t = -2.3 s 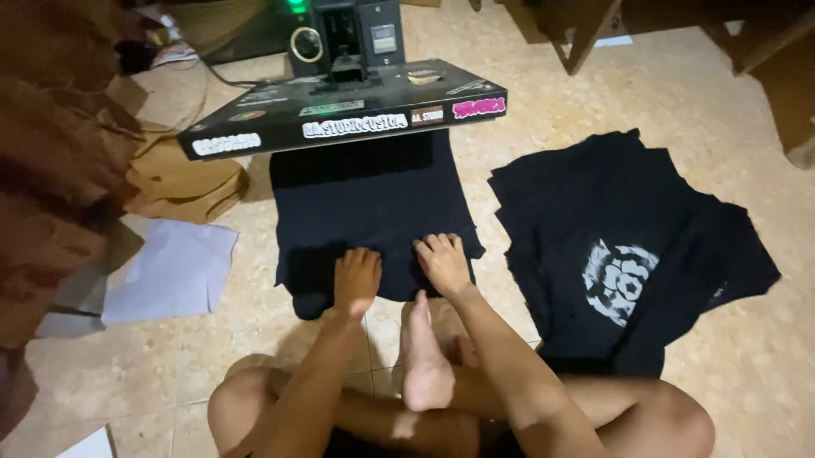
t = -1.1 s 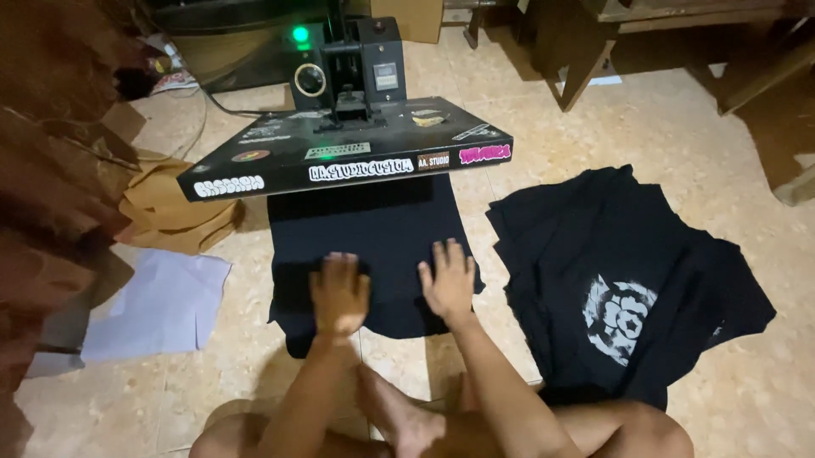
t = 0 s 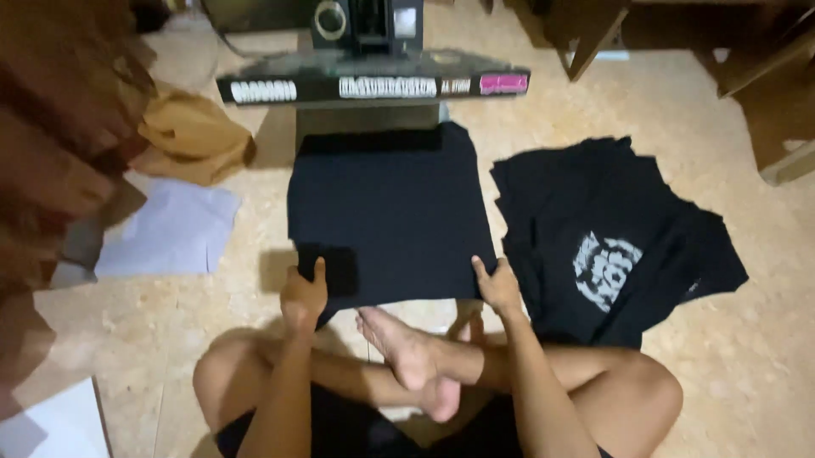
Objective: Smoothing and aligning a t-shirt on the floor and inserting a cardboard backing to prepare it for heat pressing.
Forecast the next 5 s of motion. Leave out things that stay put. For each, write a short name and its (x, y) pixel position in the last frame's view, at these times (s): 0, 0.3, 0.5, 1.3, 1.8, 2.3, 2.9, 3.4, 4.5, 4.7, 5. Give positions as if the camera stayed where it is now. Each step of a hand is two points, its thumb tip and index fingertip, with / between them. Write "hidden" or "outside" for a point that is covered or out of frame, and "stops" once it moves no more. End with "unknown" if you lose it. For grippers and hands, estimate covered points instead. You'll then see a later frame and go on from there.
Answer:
plain black cover cloth: (390, 219) (392, 241) (389, 241) (389, 241) (389, 241) (390, 241) (381, 239) (382, 236) (377, 241) stops
left hand: (321, 257)/(303, 275) (322, 289)/(299, 299) (340, 275)/(305, 263) (404, 288)/(395, 259) (423, 298)/(423, 276) (443, 303)/(445, 289) (416, 282)/(418, 267) (420, 278)/(416, 258) (421, 260)/(419, 254) (416, 249)/(412, 243) (413, 234)/(400, 227)
right hand: (476, 256)/(491, 264) (483, 289)/(501, 294) (467, 266)/(500, 251) (403, 291)/(408, 259) (503, 244)/(504, 238) (505, 241)/(504, 242) (490, 225)/(492, 226) (497, 214)/(496, 226) (441, 235)/(437, 208) (431, 245)/(426, 228) (416, 258)/(412, 245)

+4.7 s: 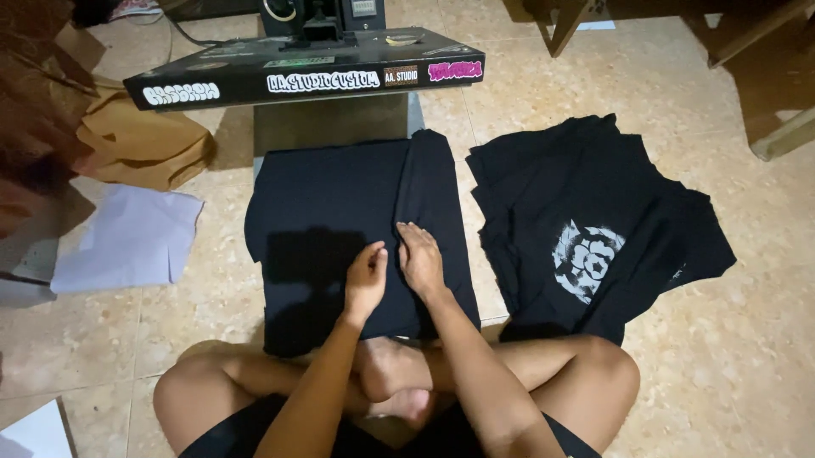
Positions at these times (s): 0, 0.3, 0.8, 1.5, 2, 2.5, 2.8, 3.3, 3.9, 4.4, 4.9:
plain black cover cloth: (344, 242) (342, 243) (336, 243) (335, 243) (334, 243) (319, 242) (319, 243) (319, 243) (319, 243) (320, 242) (313, 246)
left hand: (384, 249)/(382, 242) (381, 233)/(369, 224) (386, 241)/(370, 225) (404, 234)/(386, 228) (386, 237)/(374, 238) (356, 255)/(349, 263) (356, 258)/(348, 265) (356, 258)/(348, 266) (356, 257)/(348, 265) (355, 257)/(348, 266) (352, 261)/(342, 264)
right hand: (402, 243)/(396, 225) (386, 258)/(381, 244) (371, 279)/(370, 276) (363, 299)/(359, 296) (419, 267)/(416, 261) (388, 251)/(392, 217) (375, 244)/(383, 216) stops

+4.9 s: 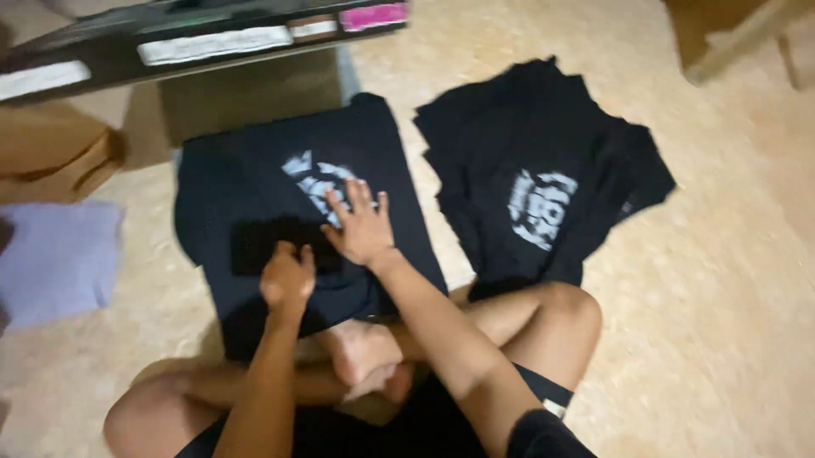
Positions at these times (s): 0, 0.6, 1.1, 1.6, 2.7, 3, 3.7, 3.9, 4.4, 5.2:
left hand: (306, 248)/(296, 253) (315, 232)/(291, 205) stops
right hand: (323, 228)/(328, 192) (328, 293)/(322, 263) stops

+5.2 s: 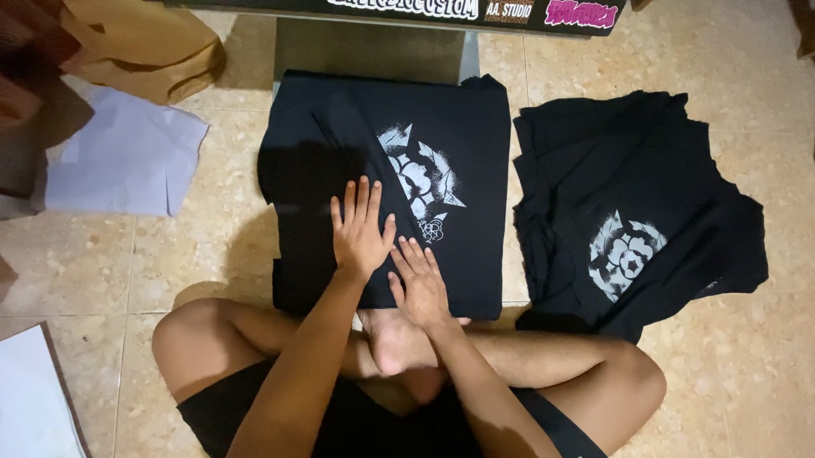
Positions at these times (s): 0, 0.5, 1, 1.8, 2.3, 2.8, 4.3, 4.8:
plain black cover cloth: (329, 200) (329, 200) (329, 200) (336, 206) (331, 216) (331, 206) (324, 196) (324, 196)
left hand: (390, 214)/(378, 181) (391, 215)/(378, 182) (391, 215)/(379, 182) (350, 226)/(340, 201) (368, 273)/(368, 221) (364, 236)/(365, 218) (378, 215)/(365, 181) (379, 215)/(364, 183)
right hand: (389, 273)/(390, 247) (389, 274)/(390, 247) (389, 274)/(390, 247) (410, 264)/(404, 249) (417, 264)/(413, 259) (403, 267)/(398, 263) (378, 209)/(398, 175) (381, 208)/(398, 174)

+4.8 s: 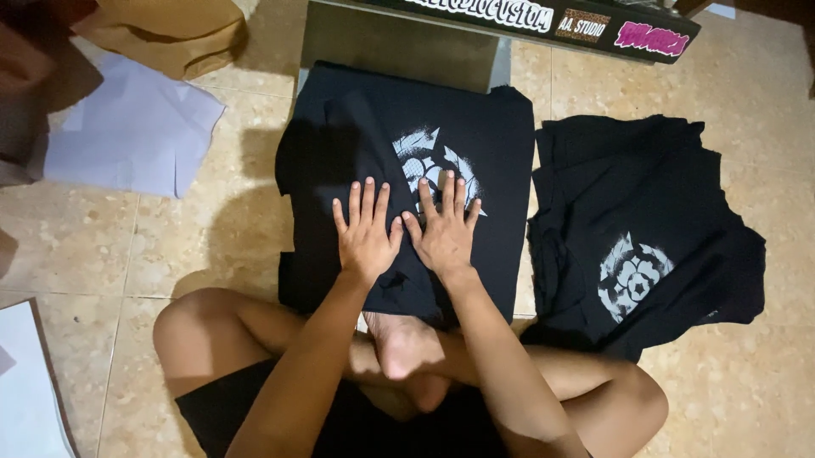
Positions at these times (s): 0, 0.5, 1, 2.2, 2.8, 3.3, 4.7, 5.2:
left hand: (398, 219)/(386, 185) (397, 220)/(386, 185) (397, 220)/(386, 186) (410, 214)/(406, 180) stops
right hand: (402, 213)/(422, 179) (403, 213)/(422, 179) (403, 222)/(419, 190) (451, 236)/(472, 206) (471, 244)/(498, 218) (436, 268)/(473, 231) (441, 263)/(470, 231) (441, 263)/(470, 231)

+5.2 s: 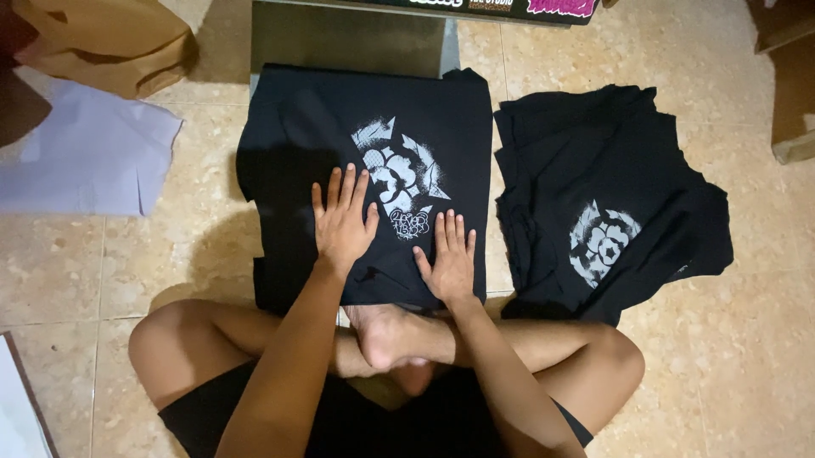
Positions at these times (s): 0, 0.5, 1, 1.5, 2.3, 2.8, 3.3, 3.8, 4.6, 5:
plain black cover cloth: (307, 197) (307, 197) (309, 204) (308, 209) (286, 229) (292, 243) (294, 276) (360, 317) (410, 268) (406, 257)
left hand: (374, 203)/(366, 171) (374, 204)/(366, 171) (365, 195)/(356, 171) (328, 199)/(334, 196) (300, 192)/(306, 180) (323, 203)/(320, 196) (327, 208)/(311, 191) (364, 213)/(366, 200) (407, 228)/(403, 248) (385, 221)/(381, 226)
right hand: (414, 249)/(439, 215) (414, 248)/(439, 214) (395, 238)/(415, 205) (362, 212)/(366, 207) (330, 256)/(325, 246) (330, 262)/(328, 257) (278, 323)/(297, 332) (379, 277)/(385, 283) (438, 221)/(433, 221) (436, 221)/(434, 220)

